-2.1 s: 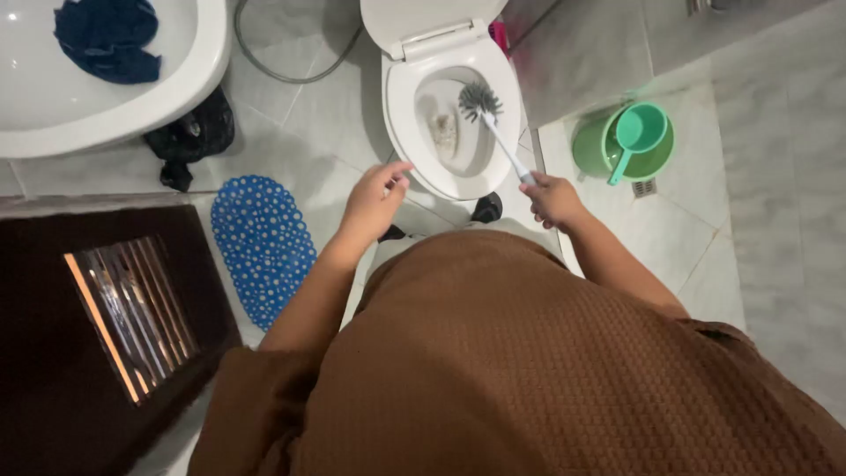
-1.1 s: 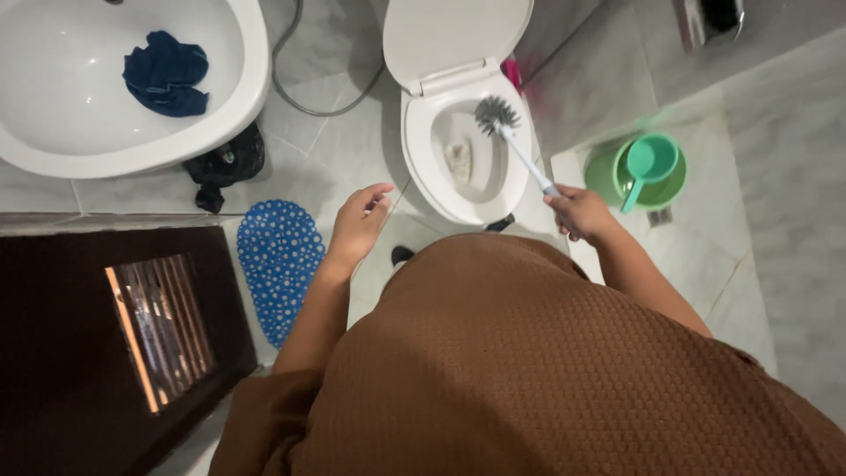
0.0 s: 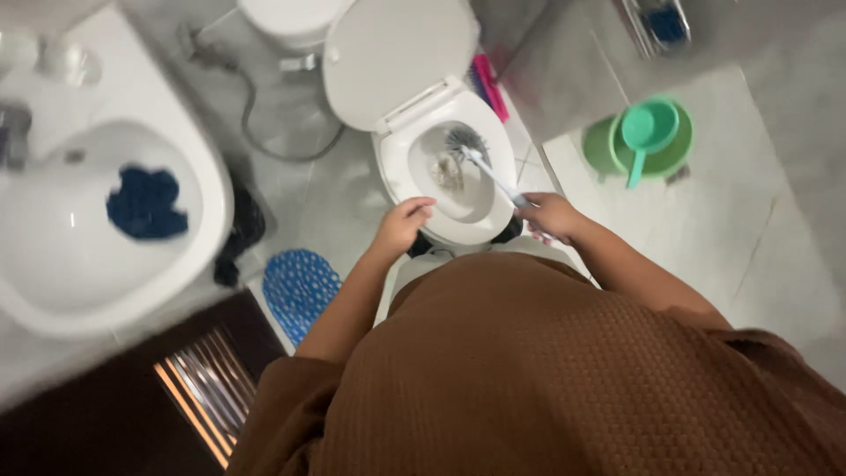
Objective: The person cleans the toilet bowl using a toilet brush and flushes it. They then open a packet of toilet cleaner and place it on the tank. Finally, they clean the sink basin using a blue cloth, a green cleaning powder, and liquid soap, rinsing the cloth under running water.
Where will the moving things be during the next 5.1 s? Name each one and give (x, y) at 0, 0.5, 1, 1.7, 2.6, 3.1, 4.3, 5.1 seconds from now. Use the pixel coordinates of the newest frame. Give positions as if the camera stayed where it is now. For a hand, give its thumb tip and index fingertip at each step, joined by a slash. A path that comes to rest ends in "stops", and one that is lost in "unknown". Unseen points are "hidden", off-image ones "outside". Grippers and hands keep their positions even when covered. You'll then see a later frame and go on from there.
toilet brush with grey bristles: (489, 172) (447, 185) (444, 182) (468, 206) (514, 67) (334, 65) (408, 62) hidden
left hand: (427, 213)/(434, 202) (461, 202)/(460, 209) (449, 190)/(452, 199) (384, 205)/(393, 206) (383, 240)/(388, 240) (447, 290)/(452, 279) (427, 276)/(437, 266) (268, 177)/(268, 169)
right hand: (518, 212)/(520, 200) (468, 235)/(474, 216) (457, 222)/(466, 190) (491, 231)/(497, 212) (531, 88)/(525, 80) (351, 71)/(346, 76) (400, 11)/(395, 18) (423, 203)/(409, 199)

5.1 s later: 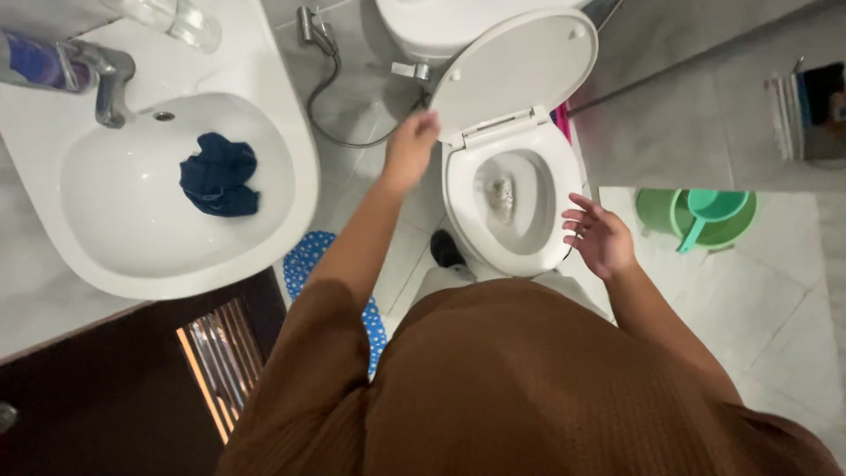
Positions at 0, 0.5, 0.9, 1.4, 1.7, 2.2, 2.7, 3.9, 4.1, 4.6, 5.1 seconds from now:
chrome toilet flush lever: (410, 70) (396, 60) (392, 58) (387, 54) (386, 47) (385, 63) (384, 77) stops
left hand: (438, 126)/(433, 116) (399, 83)/(390, 56) (385, 83)/(392, 70) (390, 79)/(389, 58) (393, 89)/(388, 52) (439, 202)/(445, 183) (449, 251)/(450, 233) (314, 274)/(318, 254) (287, 270)/(292, 249) (285, 273)/(291, 253) (285, 244)/(289, 222)
right hand: (600, 206)/(573, 195) (579, 232)/(558, 218) (564, 236)/(545, 224) (566, 233)/(547, 220) (568, 238)/(549, 223) (602, 229)/(579, 212) (610, 221)/(582, 210) outside outside (301, 429)/(310, 429) (370, 321)/(358, 311)

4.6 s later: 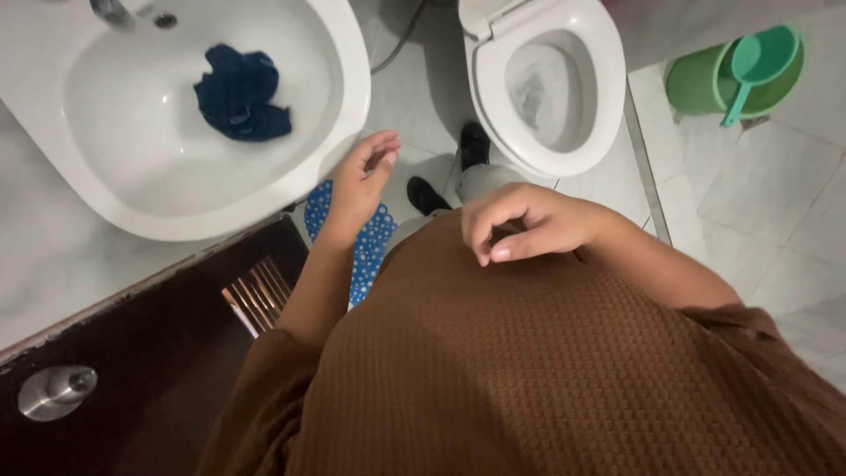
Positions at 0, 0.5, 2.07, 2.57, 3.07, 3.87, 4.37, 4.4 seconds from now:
pink Domex toilet cleaner pouch: hidden hidden hidden hidden (516, 3) (504, 37) (530, 29) (530, 29)
small clear plastic cap: hidden hidden hidden hidden hidden (582, 36) (618, 37) (621, 38)
left hand: (393, 157)/(398, 134) (400, 114)/(402, 88) (392, 55)/(388, 25) outside (486, 34)/outside (449, 45)/(483, 20) (485, 35)/(524, 11) (488, 33)/(526, 8)
right hand: (489, 257)/(487, 267) (535, 150)/(509, 153) unknown

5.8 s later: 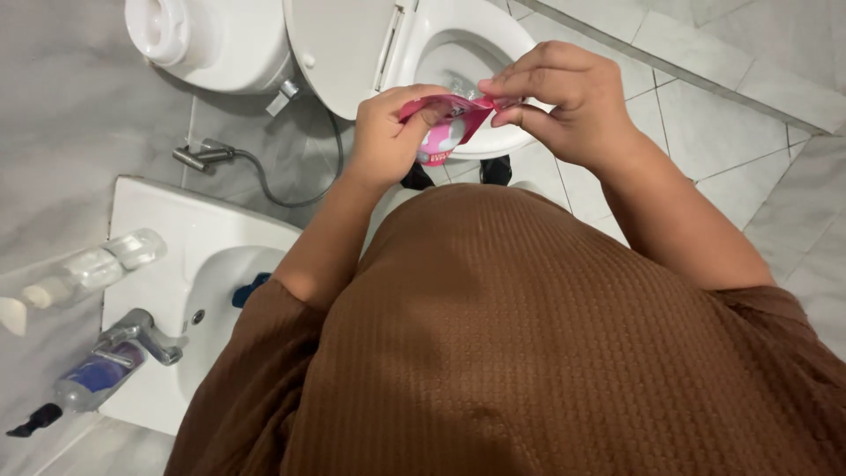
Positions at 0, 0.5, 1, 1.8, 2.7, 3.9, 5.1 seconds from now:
pink Domex toilet cleaner pouch: (447, 123) (447, 124) (425, 108) (425, 120) (417, 114) (412, 110) (431, 95)
small clear plastic cap: (504, 100) (492, 98) (478, 87) (467, 90) (463, 70) (453, 64) hidden
left hand: (440, 116)/(448, 97) (450, 114)/(455, 95) (457, 125)/(444, 88) (446, 107)/(435, 95) (450, 112)/(432, 68) (423, 77)/(417, 74) (420, 75)/(426, 84)
right hand: (486, 122)/(486, 88) (475, 121)/(473, 83) (455, 116)/(459, 70) (454, 126)/(449, 62) (443, 74)/(457, 65) (435, 109)/(440, 40) (456, 140)/(450, 112)

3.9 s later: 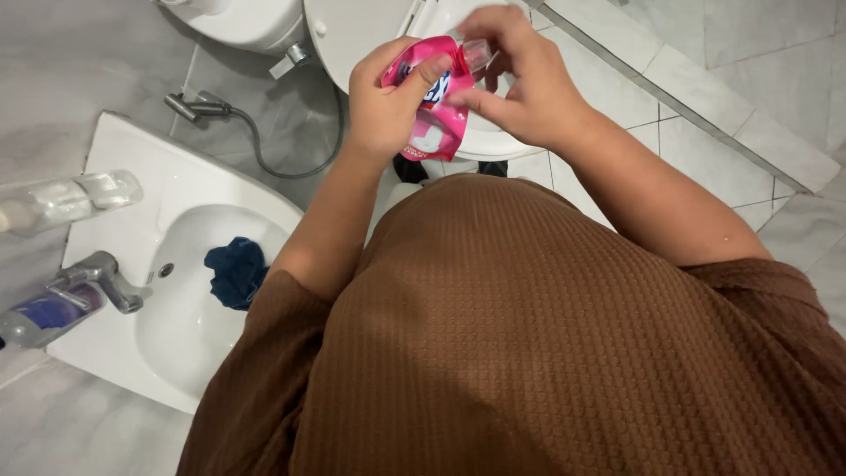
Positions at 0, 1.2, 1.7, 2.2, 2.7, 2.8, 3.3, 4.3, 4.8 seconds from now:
pink Domex toilet cleaner pouch: (431, 97) (451, 84) (459, 88) (459, 104) (468, 97) (470, 97) (477, 95) (475, 100) (474, 102)
left hand: (446, 64)/(439, 61) (443, 62)/(447, 72) (461, 125)/(453, 96) (455, 128)/(449, 104) (462, 114)/(459, 94) (464, 114)/(459, 95) (472, 115)/(467, 95) stops
right hand: (454, 98)/(468, 28) (470, 134)/(468, 105) (486, 128)/(492, 130) (483, 129)/(484, 143) (491, 113)/(490, 134) stops

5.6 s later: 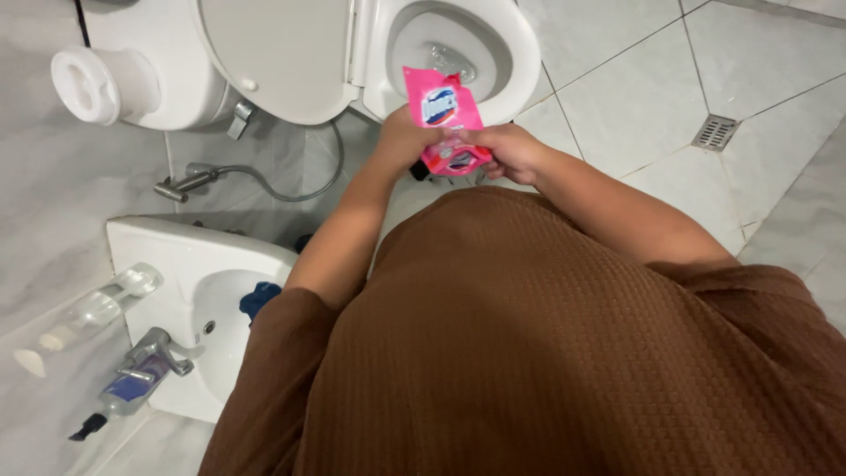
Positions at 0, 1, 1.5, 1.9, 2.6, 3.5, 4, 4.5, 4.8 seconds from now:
pink Domex toilet cleaner pouch: (444, 120) (430, 81) (471, 40) (482, 10) outside outside outside outside outside
small clear plastic cap: hidden (545, 79) outside outside outside outside hidden hidden hidden
left hand: (451, 137)/(436, 121) (434, 96)/(418, 83) (460, 52)/(452, 42) (471, 26)/(465, 19) (481, 8)/(472, 4) outside outside outside outside
right hand: (460, 133)/(482, 147) (545, 77)/(539, 64) outside outside outside outside outside outside outside

